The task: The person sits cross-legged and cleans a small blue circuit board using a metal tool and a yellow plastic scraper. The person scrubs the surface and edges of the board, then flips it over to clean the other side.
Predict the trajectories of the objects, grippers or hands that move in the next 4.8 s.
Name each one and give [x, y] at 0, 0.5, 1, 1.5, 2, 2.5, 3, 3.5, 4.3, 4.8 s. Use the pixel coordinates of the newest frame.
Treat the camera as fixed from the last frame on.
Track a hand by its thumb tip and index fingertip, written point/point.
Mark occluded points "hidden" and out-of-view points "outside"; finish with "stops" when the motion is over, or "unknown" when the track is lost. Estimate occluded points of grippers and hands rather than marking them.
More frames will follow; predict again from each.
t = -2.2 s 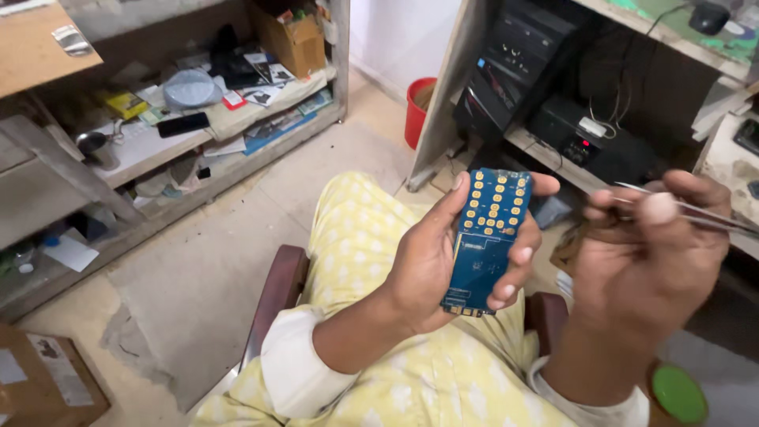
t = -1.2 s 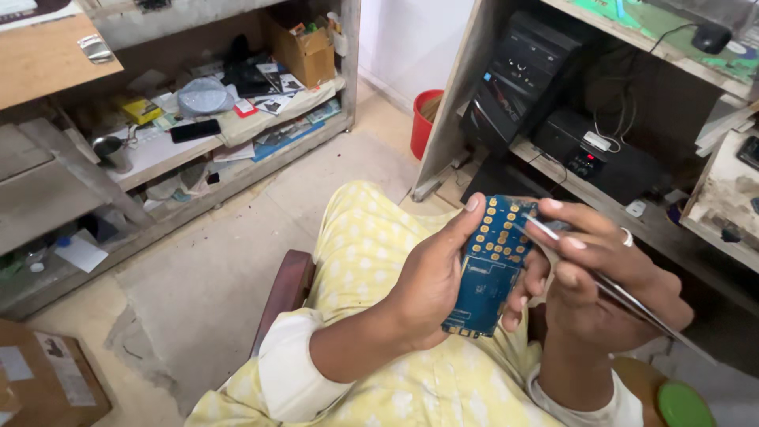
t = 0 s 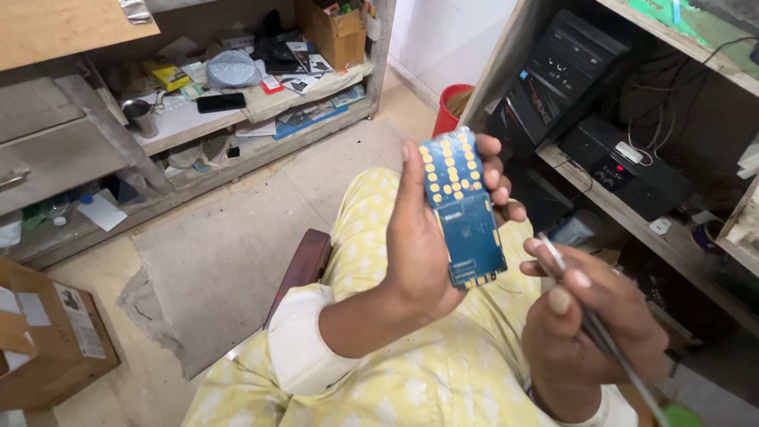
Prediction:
small blue circuit board: [463, 209] [427, 192] [429, 197] [431, 195] [429, 194] [426, 195] [424, 192] [428, 197] [424, 188] [370, 151]
metal tweezers: [601, 332] [559, 344] [570, 343] [574, 345] [518, 348] [511, 350] [508, 344] [504, 334] [504, 314] [471, 232]
left hand: [400, 145]/[489, 154] [360, 130]/[436, 174] [360, 128]/[439, 179] [358, 130]/[439, 184] [359, 141]/[439, 191] [356, 142]/[436, 190] [355, 144]/[435, 189] [361, 153]/[438, 188] [349, 139]/[432, 164] [313, 135]/[380, 125]
right hand: [565, 294]/[579, 270] [517, 302]/[528, 287] [535, 309]/[546, 280] [536, 306]/[555, 283] [473, 310]/[489, 297] [467, 308]/[484, 296] [466, 302]/[481, 292] [471, 308]/[483, 296] [469, 294]/[477, 273] [431, 210]/[439, 201]

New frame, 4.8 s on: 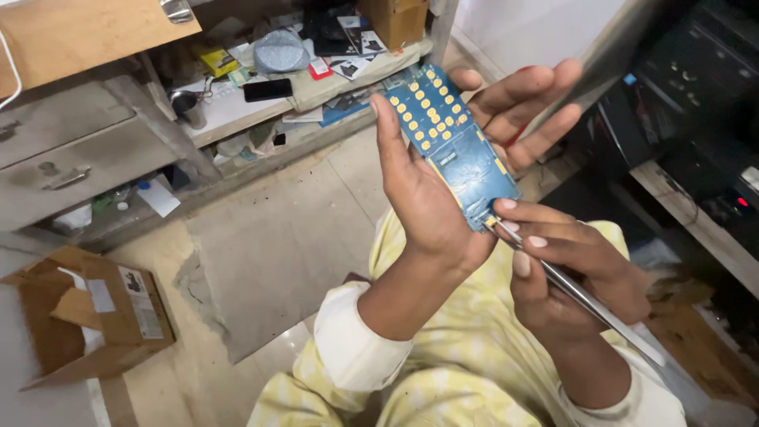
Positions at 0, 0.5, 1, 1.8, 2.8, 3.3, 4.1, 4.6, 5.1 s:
small blue circuit board: [452, 147] [416, 115] [400, 140] [395, 167] [427, 176] [462, 176] [562, 181] [624, 228] [711, 373]
metal tweezers: [576, 292] [497, 192] [479, 183] [486, 204] [542, 164] [588, 134] [686, 224] outside outside
left hand: [377, 112]/[475, 116] [367, 81]/[430, 65] [354, 122]/[420, 94] [349, 144]/[404, 114] [388, 142]/[453, 141] [431, 134]/[493, 141] [521, 128]/[602, 139] [585, 163]/[680, 175] [700, 296]/outside
right hand: [523, 246]/[536, 234] [462, 168]/[468, 162] [443, 178]/[450, 173] [447, 212]/[461, 193] [515, 165]/[517, 173] [551, 131]/[551, 136] [611, 184]/[637, 178] [678, 227]/[711, 229] outside

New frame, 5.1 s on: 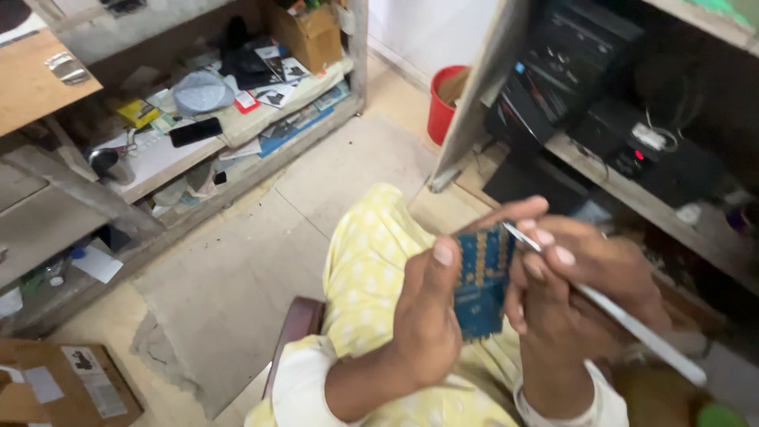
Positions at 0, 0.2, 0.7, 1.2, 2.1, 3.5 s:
small blue circuit board: [480, 282] [490, 307] [503, 349] [504, 343] [528, 358] [468, 404]
metal tweezers: [602, 302] [609, 319] [622, 377] [610, 389] [713, 330] hidden
left hand: [433, 233]/[528, 213] [448, 249]/[539, 227] [466, 297]/[551, 252] [472, 297]/[548, 246] [515, 320]/[568, 332] [493, 377]/[498, 381]
right hand: [537, 251]/[564, 244] [550, 274]/[572, 267] [556, 307]/[580, 306] [545, 313]/[569, 315] [623, 288]/[609, 270] unknown

